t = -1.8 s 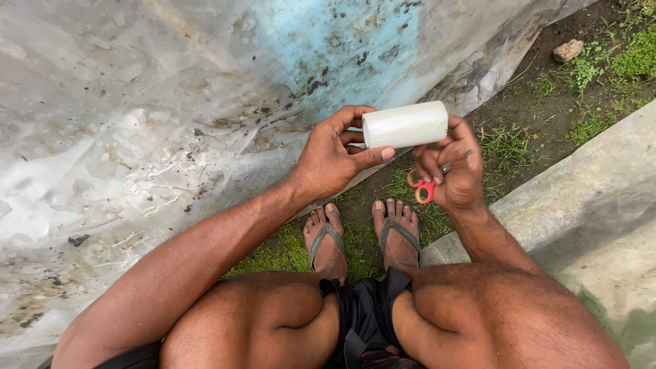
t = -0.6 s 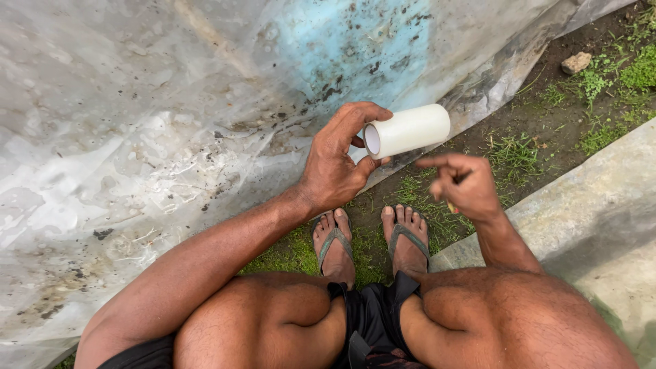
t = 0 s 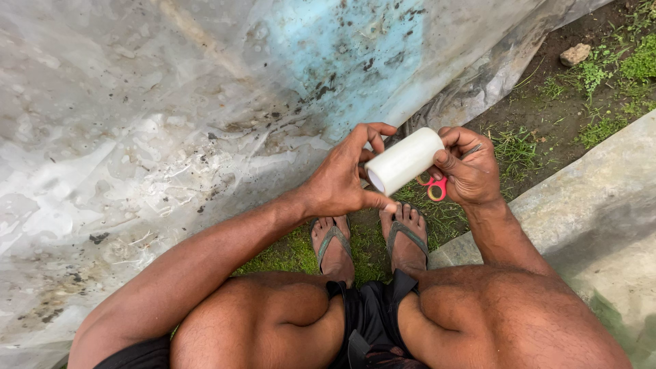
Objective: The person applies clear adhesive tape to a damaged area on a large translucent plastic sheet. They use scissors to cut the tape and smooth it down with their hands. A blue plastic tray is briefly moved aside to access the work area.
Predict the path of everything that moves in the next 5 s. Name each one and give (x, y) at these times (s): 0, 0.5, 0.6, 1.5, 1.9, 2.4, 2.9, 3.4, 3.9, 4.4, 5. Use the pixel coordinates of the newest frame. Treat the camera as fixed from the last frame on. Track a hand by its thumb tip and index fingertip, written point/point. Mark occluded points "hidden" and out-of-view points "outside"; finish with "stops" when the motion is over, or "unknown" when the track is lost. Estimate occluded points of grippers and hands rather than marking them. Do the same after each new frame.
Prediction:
roll of clear tape: (405, 161) (409, 187) (401, 177) (271, 102) (261, 110) (289, 65) (405, 43) outside outside (487, 114) (470, 175)
small red-handled scissors: (439, 184) (437, 192) (450, 193) (548, 339) (548, 284) (619, 231) hidden hidden hidden hidden hidden
left hand: (395, 207)/(384, 150) (389, 227)/(415, 143) (385, 219)/(393, 133) (295, 151)/(237, 67) (293, 170)/(221, 67) (333, 123)/(236, 31) (467, 145)/(338, 54) (349, 241)/(314, 217) (371, 312)/(357, 320) (443, 191)/(373, 44) (429, 219)/(431, 126)
right hand: (441, 152)/(437, 149) (451, 145)/(441, 165) (447, 161)/(446, 169) (626, 368)/(544, 285) outside/(587, 201) (631, 221)/(608, 220) (502, 136)/(485, 18) (553, 42)/outside (550, 30)/outside (526, 141)/(523, 62) (513, 196)/(503, 132)

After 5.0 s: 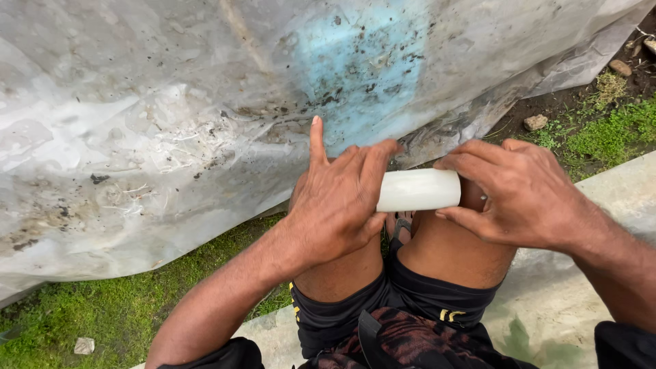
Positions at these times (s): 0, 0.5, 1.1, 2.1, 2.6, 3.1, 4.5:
left hand: (380, 216)/(392, 145) (375, 224)/(385, 159) (388, 215)/(388, 163) (390, 175)/(389, 176) (383, 178)/(384, 168) (382, 180)/(383, 173) (385, 170)/(383, 156)
right hand: (445, 214)/(446, 164) (435, 223)/(432, 178) (439, 219)/(433, 160) (422, 206)/(425, 172) (412, 184)/(410, 173) (410, 181)/(416, 171) (430, 169)/(433, 160)

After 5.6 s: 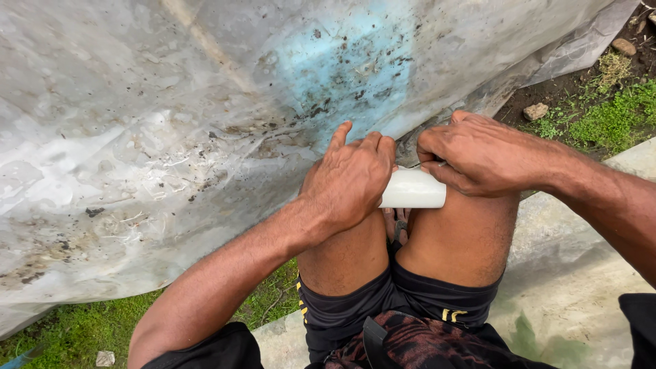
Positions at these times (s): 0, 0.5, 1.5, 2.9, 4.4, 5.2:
roll of clear tape: (409, 189) (409, 186) (404, 185) (389, 113) (378, 99) (378, 98)
left hand: (384, 169)/(380, 157) (391, 171)/(379, 159) (393, 161)/(383, 154) (366, 126)/(367, 116) (361, 69)/(355, 69) (357, 63)/(348, 66)
right hand: (428, 174)/(433, 162) (437, 181)/(445, 165) (437, 156)/(439, 139) (419, 114)/(425, 104) (387, 55)/(392, 53) (390, 55)/(394, 52)

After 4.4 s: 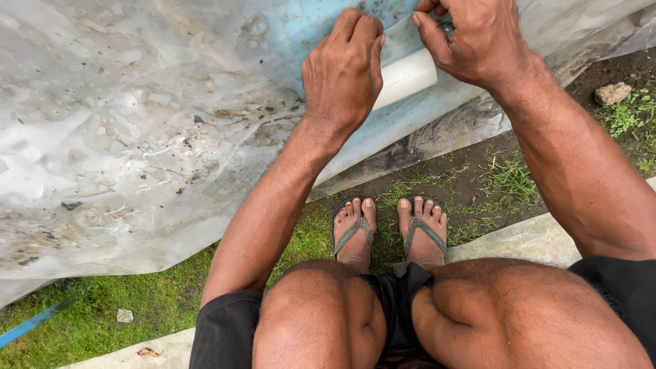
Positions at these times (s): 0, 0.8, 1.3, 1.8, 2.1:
left hand: (382, 38)/(373, 38) (378, 28)/(364, 32) (378, 25)/(365, 28) stops

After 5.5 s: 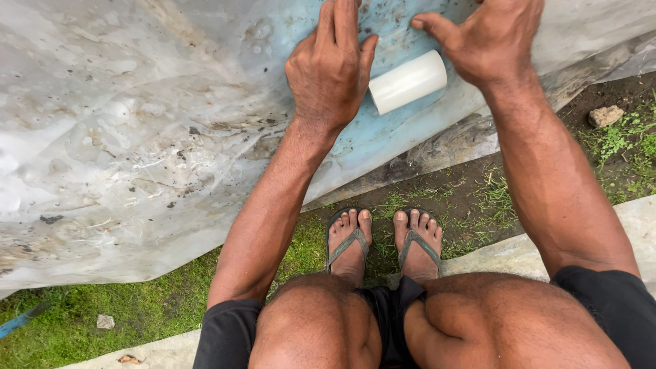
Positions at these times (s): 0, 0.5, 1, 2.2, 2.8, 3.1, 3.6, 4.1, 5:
left hand: (373, 38)/outside (395, 26)/outside (383, 33)/outside (373, 51)/outside (379, 47)/outside (370, 56)/(351, 6) (390, 63)/(398, 49) (393, 60)/(400, 42) (394, 55)/(392, 41)

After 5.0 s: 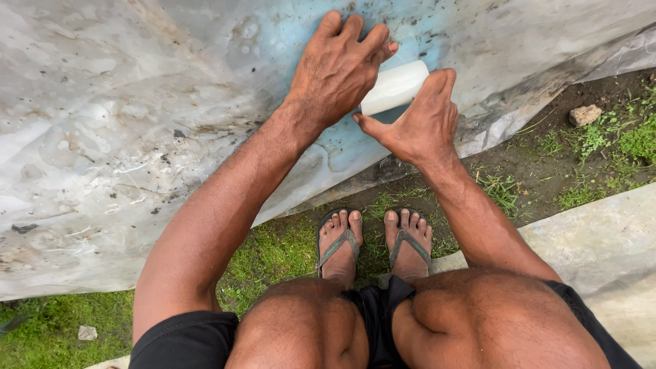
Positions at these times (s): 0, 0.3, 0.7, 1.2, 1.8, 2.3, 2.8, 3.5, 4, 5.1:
roll of clear tape: (395, 87) (392, 93) (393, 92) (392, 90) (393, 97) (393, 107) (394, 108) (401, 113) (402, 115) (404, 118)
small red-handled scissors: hidden hidden hidden hidden hidden hidden (448, 146) (440, 158) (520, 123) (472, 74)
left hand: (381, 55)/(379, 42) (375, 58)/(387, 40) (366, 72)/(387, 42) (365, 67)/(381, 40) (366, 63)/(384, 38) (393, 134)/(358, 121) (386, 113)/(382, 103) (399, 122)/(385, 99) (399, 129)/(387, 97) (402, 131)/(393, 99)
right hand: (361, 119)/(420, 80) (359, 124)/(421, 83) (365, 120)/(413, 78) (396, 87)/(407, 84) (398, 90)/(408, 90) (405, 105)/(408, 97) (428, 107)/(434, 105) (454, 169)/(455, 155) (534, 131)/(515, 119) (496, 93)/(475, 71)

